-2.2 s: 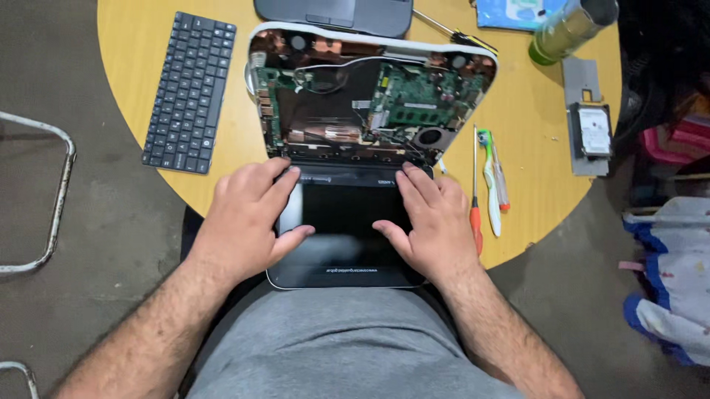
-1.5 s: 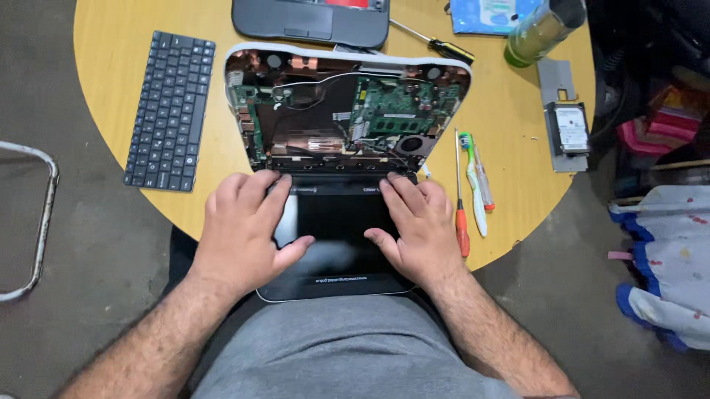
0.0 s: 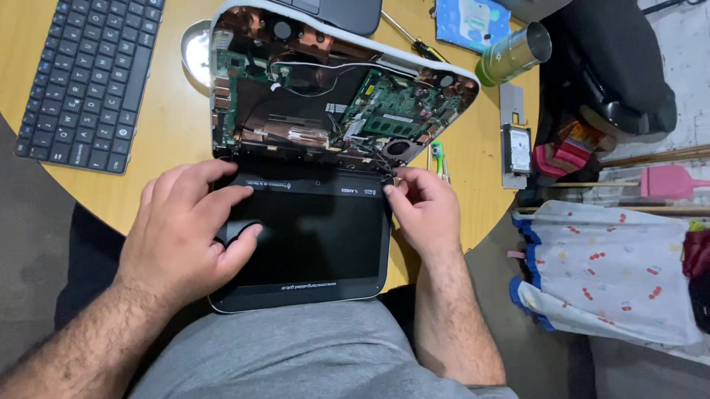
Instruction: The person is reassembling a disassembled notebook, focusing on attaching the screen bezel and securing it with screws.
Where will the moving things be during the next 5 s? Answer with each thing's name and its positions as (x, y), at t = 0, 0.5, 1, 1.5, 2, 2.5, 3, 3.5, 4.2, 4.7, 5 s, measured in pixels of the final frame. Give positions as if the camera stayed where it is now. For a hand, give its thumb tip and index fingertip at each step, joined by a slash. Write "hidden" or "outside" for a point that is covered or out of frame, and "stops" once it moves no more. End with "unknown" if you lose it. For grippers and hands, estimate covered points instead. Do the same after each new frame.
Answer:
open disassembled notebook: (315, 172) (314, 169) (315, 169) (309, 169) (312, 167) (328, 153) (339, 147) (337, 148) (330, 139) stops
left hand: (254, 232)/(246, 191) (256, 234)/(247, 191) (252, 227)/(242, 187) (196, 185)/(200, 147) (211, 175)/(210, 136) (228, 140)/(245, 102) (240, 197)/(250, 163) (228, 246)/(235, 229) (223, 243)/(224, 193) (228, 241)/(221, 218) (224, 236)/(215, 209)
right hand: (390, 187)/(394, 179) (382, 177)/(389, 179) (391, 173)/(399, 175) (375, 276)/(382, 259) (368, 299)/(379, 268) (372, 286)/(384, 261) (376, 282)/(386, 272) (384, 290)/(385, 281) (377, 283)/(387, 266) (379, 278)/(391, 261) (378, 275)/(391, 257)

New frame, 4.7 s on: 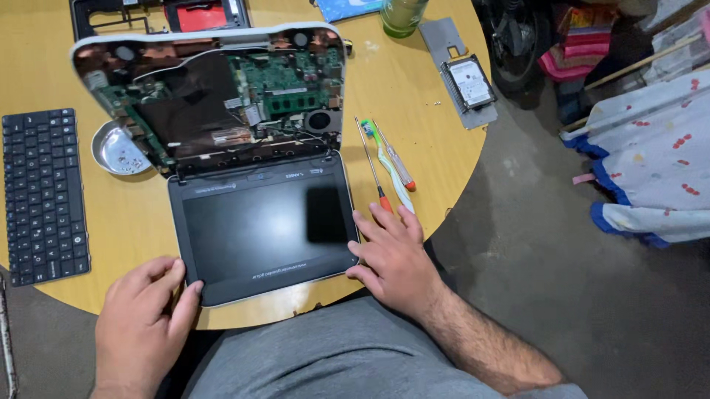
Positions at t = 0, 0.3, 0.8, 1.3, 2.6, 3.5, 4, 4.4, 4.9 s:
long orange-handled screwdriver: (377, 185) (377, 185) (377, 185) (377, 185) (466, 164) (486, 136) (444, 228) (418, 250) (415, 251)
tiny screw: hidden hidden hidden hidden hidden (435, 104) (323, 234) (289, 278) (276, 273)
left hand: (195, 289)/(185, 272) (195, 285)/(181, 267) (201, 256)/(176, 228) (200, 264)/(187, 243) (201, 264)/(188, 246) (202, 263)/(188, 244) (282, 296)/(282, 252) (286, 291)/(295, 280) (276, 287)/(293, 279)
right hand: (348, 272)/(353, 251) (346, 270)/(351, 247) (400, 240)/(400, 229) (409, 195)/(410, 183) (517, 191)/(525, 187) (524, 157)/(540, 148) (516, 237)/(504, 215) (490, 250)/(473, 226) (485, 250)/(470, 227)

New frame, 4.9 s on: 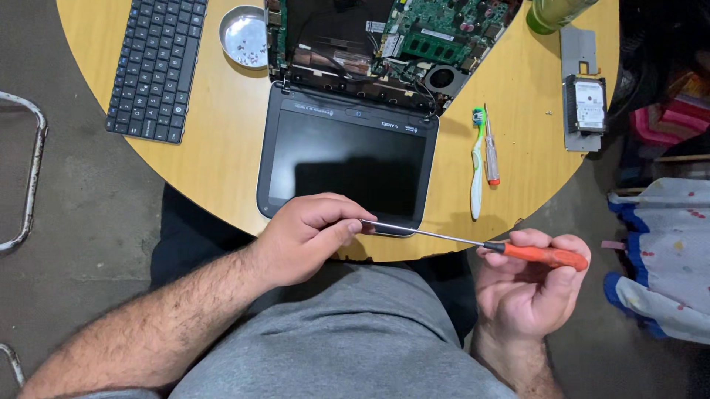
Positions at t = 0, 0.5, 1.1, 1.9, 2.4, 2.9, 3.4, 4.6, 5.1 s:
long orange-handled screwdriver: (486, 245) (468, 252) (463, 259) (517, 270) (514, 263) (492, 249) (474, 248) (466, 232) (463, 237)
tiny screw: (351, 212) (341, 202) (338, 201) (382, 206) (420, 220) (413, 212) (407, 210) (402, 212) (401, 212)
left hand: (357, 224)/(374, 223) (337, 203)/(353, 196) (335, 203)/(349, 195) (371, 238)/(382, 196) (316, 190)/(310, 179) (316, 192)/(314, 181) (318, 194)/(314, 180) (317, 202)/(314, 183) (317, 203)/(312, 183)
right hand: (569, 269)/(559, 243) (545, 289)/(546, 266) (536, 307)/(542, 279) (577, 300)/(608, 286) (596, 305)/(552, 259) (516, 280)/(591, 280) (498, 300)/(553, 286) (509, 265)/(536, 243) (486, 269)/(536, 264)

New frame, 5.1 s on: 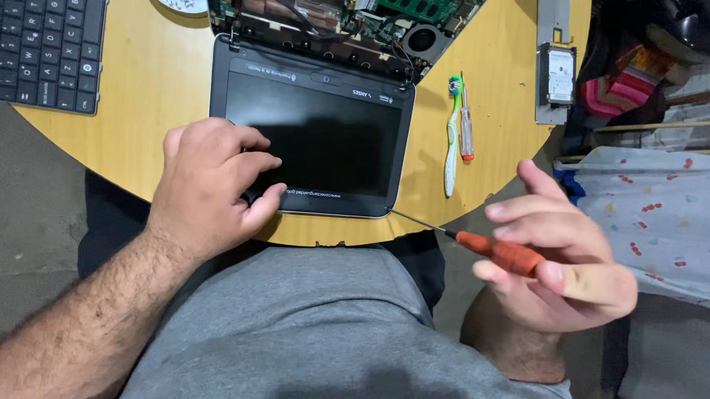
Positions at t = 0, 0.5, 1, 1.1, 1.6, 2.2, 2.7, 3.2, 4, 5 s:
long orange-handled screwdriver: (459, 237) (468, 230) (465, 235) (470, 231) (468, 225) (474, 234) (462, 229) (460, 239) stops
right hand: (481, 270)/(544, 271) (499, 282)/(552, 253) (488, 267)/(544, 262) (487, 266)/(556, 252) (509, 251)/(553, 243) (481, 263)/(562, 254) (492, 269)/(544, 260) (481, 284)/(535, 279) (477, 275)/(551, 272) (480, 273)/(534, 275)

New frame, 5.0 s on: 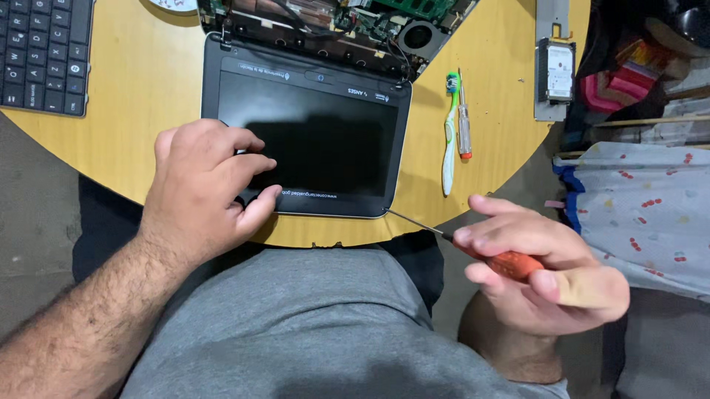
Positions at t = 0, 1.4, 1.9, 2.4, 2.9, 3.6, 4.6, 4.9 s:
long orange-handled screwdriver: (458, 241) (539, 235) (583, 254) (679, 206) (617, 138) (619, 147) (606, 186) (535, 212)
tiny screw: hidden hidden hidden hidden (570, 80) (575, 91) (508, 115) (387, 177)
left hand: (277, 189)/(270, 168) (276, 185)/(272, 173) (321, 242)/(346, 216) (385, 216)/(401, 212) (301, 213)/(303, 194) (294, 207)/(294, 189) (315, 214)/(311, 190) (356, 221)/(368, 179)
right hand: (476, 276)/(531, 280) (581, 256)/(674, 282) (632, 282)/(704, 290) (709, 237)/outside (635, 155)/(674, 177) (638, 166)/(675, 186) (657, 215)/(697, 227) (604, 238)/(642, 225)

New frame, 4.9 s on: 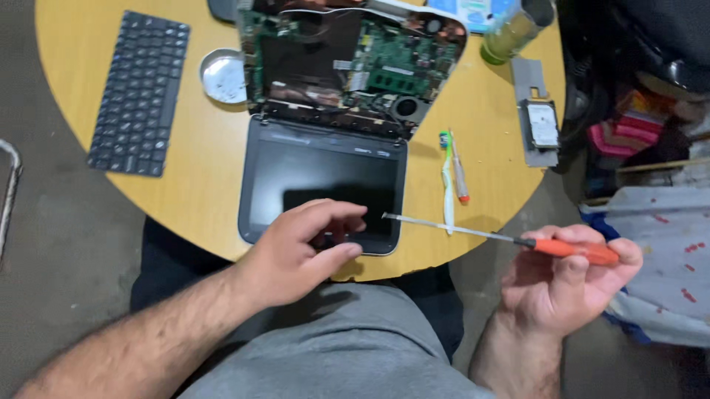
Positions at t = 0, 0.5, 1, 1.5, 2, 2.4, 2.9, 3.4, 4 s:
long orange-handled screwdriver: (517, 241) (488, 250) (482, 258) (481, 268) (480, 294) (468, 302) (427, 267) (290, 245) (253, 244)
tiny screw: (385, 215) (358, 238) (358, 248) (354, 254) (337, 253) (321, 252) (300, 250) (198, 236) (182, 237)
left hand: (355, 247)/(365, 214) (355, 250)/(367, 239) (353, 254)/(356, 254) (347, 258)/(352, 257) (348, 278)/(349, 275) (335, 279)/(339, 271) (250, 243)/(240, 210) (243, 240)/(238, 226) (240, 239)/(233, 228)
right hand: (577, 259)/(614, 247) (545, 264)/(584, 245) (535, 273)/(580, 254) (538, 286)/(587, 265) (539, 325)/(593, 305) (526, 333)/(591, 322) (482, 290)/(542, 269) (334, 257)/(346, 234) (298, 254)/(286, 238)

